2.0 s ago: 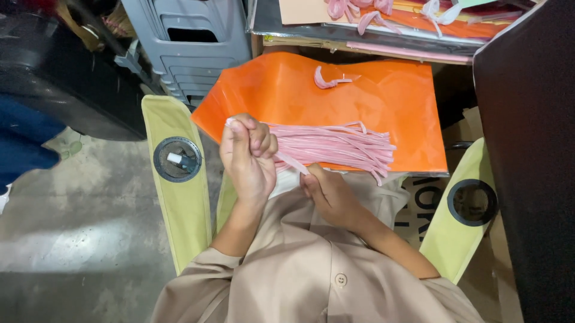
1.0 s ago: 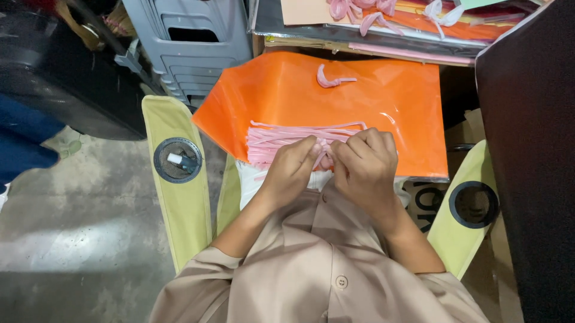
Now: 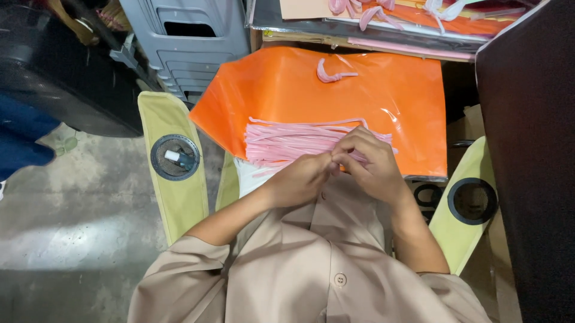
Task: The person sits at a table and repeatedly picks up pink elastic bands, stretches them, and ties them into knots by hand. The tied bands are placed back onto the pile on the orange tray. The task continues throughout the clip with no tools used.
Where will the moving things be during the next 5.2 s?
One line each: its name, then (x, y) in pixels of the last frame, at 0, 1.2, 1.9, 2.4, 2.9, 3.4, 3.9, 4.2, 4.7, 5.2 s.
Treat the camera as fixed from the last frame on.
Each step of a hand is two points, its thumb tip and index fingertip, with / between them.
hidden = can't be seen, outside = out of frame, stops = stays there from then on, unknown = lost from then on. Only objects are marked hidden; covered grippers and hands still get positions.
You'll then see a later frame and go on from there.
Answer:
folded pink pipe cleaner piece: (336, 159) (316, 146) (332, 132) (372, 125) (345, 134) (342, 152) (324, 158) (301, 160) (326, 169) (329, 166)
long pink pipe cleaner: hidden hidden hidden hidden hidden (307, 140) (298, 136) (288, 149) (337, 151) (334, 141)
left hand: (335, 169)/(329, 176) (309, 133)/(324, 138) (326, 135)/(330, 105) (297, 134)/(299, 132) (326, 142)/(329, 144) (289, 141)/(296, 136) (246, 119)/(262, 119) (212, 114)/(224, 106) (322, 119)/(342, 113) (336, 123)/(357, 115)
right hand: (332, 156)/(334, 155) (330, 147)/(329, 153) (346, 144)/(343, 147) (380, 133)/(383, 138) (355, 144)/(361, 149) (354, 146)/(348, 139) (339, 160)/(339, 145) (378, 178)/(372, 178) (353, 145)/(352, 140) (335, 138)/(334, 142)

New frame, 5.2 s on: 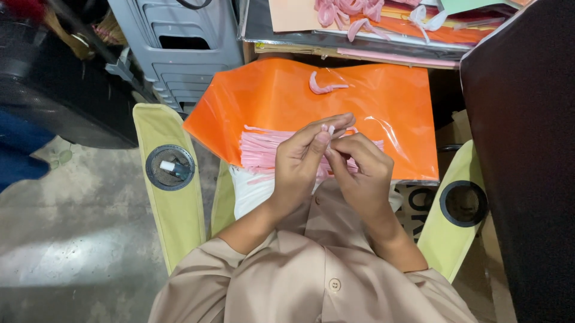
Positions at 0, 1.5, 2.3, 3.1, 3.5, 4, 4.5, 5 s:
folded pink pipe cleaner piece: (322, 172) (292, 168) (292, 174) (319, 161) (305, 151) (313, 171) (316, 163) (320, 164)
long pink pipe cleaner: (325, 148) (282, 130) (250, 142) (306, 88) (302, 82) (349, 142) (359, 143) (388, 187)
left hand: (326, 130)/(346, 123) (250, 99)/(270, 97) (204, 107)/(225, 106) (327, 139)/(343, 147) (309, 133)/(317, 151) (317, 170)/(317, 190) (303, 170)/(302, 174) (328, 169)/(327, 171)
right hand: (327, 145)/(326, 149) (291, 171)/(284, 170) (290, 174)/(297, 198) (316, 162)/(311, 181) (304, 181)/(310, 177) (325, 165)/(317, 159) (320, 172)/(329, 171) (337, 171)/(328, 159)

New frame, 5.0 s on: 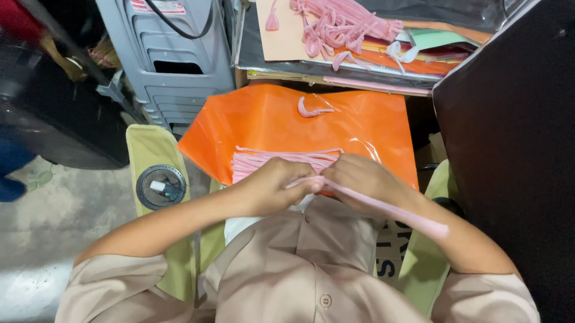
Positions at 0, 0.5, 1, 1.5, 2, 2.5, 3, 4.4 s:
folded pink pipe cleaner piece: (310, 182) (320, 180) (312, 189) (322, 180) (315, 183) (312, 159) (309, 153) (309, 163)
long pink pipe cleaner: (373, 203) (336, 178) (321, 188) (326, 175) (330, 197) (291, 123) (281, 110) (309, 157)
left hand: (317, 187)/(317, 189) (307, 193)/(312, 186) (311, 190)/(320, 190) (304, 186)/(312, 178) (313, 185)/(317, 195) (306, 164)/(309, 161) (315, 136)/(322, 130) (302, 156)/(308, 151)
right hand: (326, 188)/(317, 178) (319, 182)/(324, 195) (327, 191)/(333, 184) (324, 175)/(319, 185) (330, 176)/(321, 180) (319, 156)/(320, 160) (311, 157)/(306, 166) (311, 175)/(306, 200)

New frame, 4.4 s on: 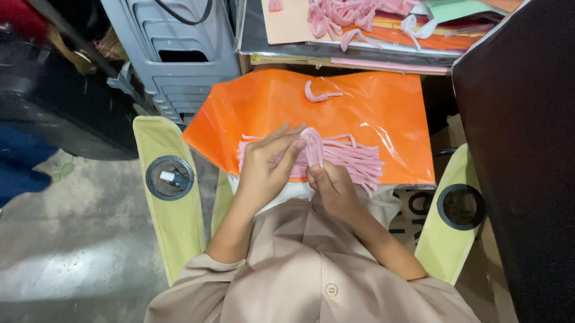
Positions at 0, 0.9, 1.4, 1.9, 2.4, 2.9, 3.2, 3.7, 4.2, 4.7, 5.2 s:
folded pink pipe cleaner piece: (313, 149) (297, 169) (290, 170) (283, 163) (278, 158) (284, 156) (308, 172) (301, 168) (302, 172) (327, 180) (326, 154)
long pink pipe cleaner: (313, 144) (297, 169) (290, 170) (283, 163) (278, 158) (284, 156) (313, 173) (328, 166) (331, 170) (337, 179) (331, 153)
left hand: (303, 142)/(311, 137) (303, 147)/(329, 131) (311, 165)/(338, 128) (308, 154)/(315, 102) (308, 149)/(310, 103) (314, 150)/(328, 123) (309, 175)/(317, 181) (302, 167)/(306, 175) (309, 174)/(313, 185) (325, 183)/(328, 186) (313, 161)/(320, 163)
right hand: (315, 162)/(311, 187) (303, 181)/(317, 196) (302, 181)/(314, 197) (303, 177)/(311, 189) (304, 162)/(316, 165) (320, 160)/(318, 156) (326, 168)/(326, 168) (373, 167)/(363, 145) (343, 159)/(339, 159) (350, 148)/(349, 163) (340, 146)/(339, 154)

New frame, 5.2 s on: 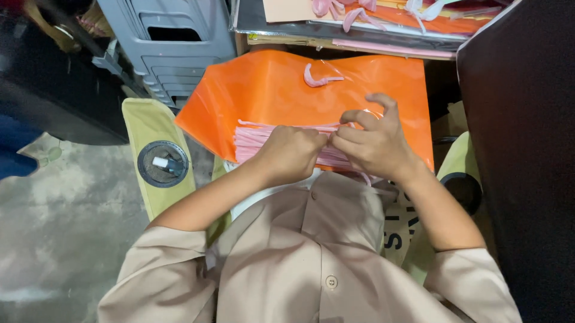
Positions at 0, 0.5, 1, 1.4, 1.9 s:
folded pink pipe cleaner piece: (328, 141) (325, 142) (322, 153) (346, 162) (338, 169)
long pink pipe cleaner: (332, 139) (344, 132) (339, 144) (353, 142) (361, 166)
left hand: (314, 148)/(321, 150) (323, 139)/(330, 143) (326, 155)/(331, 164) (330, 164)/(335, 160) (337, 173)/(345, 173)
right hand: (344, 132)/(341, 141) (333, 141)/(335, 153) (333, 159)/(341, 162) (348, 156)/(358, 168) (343, 177)/(348, 163)

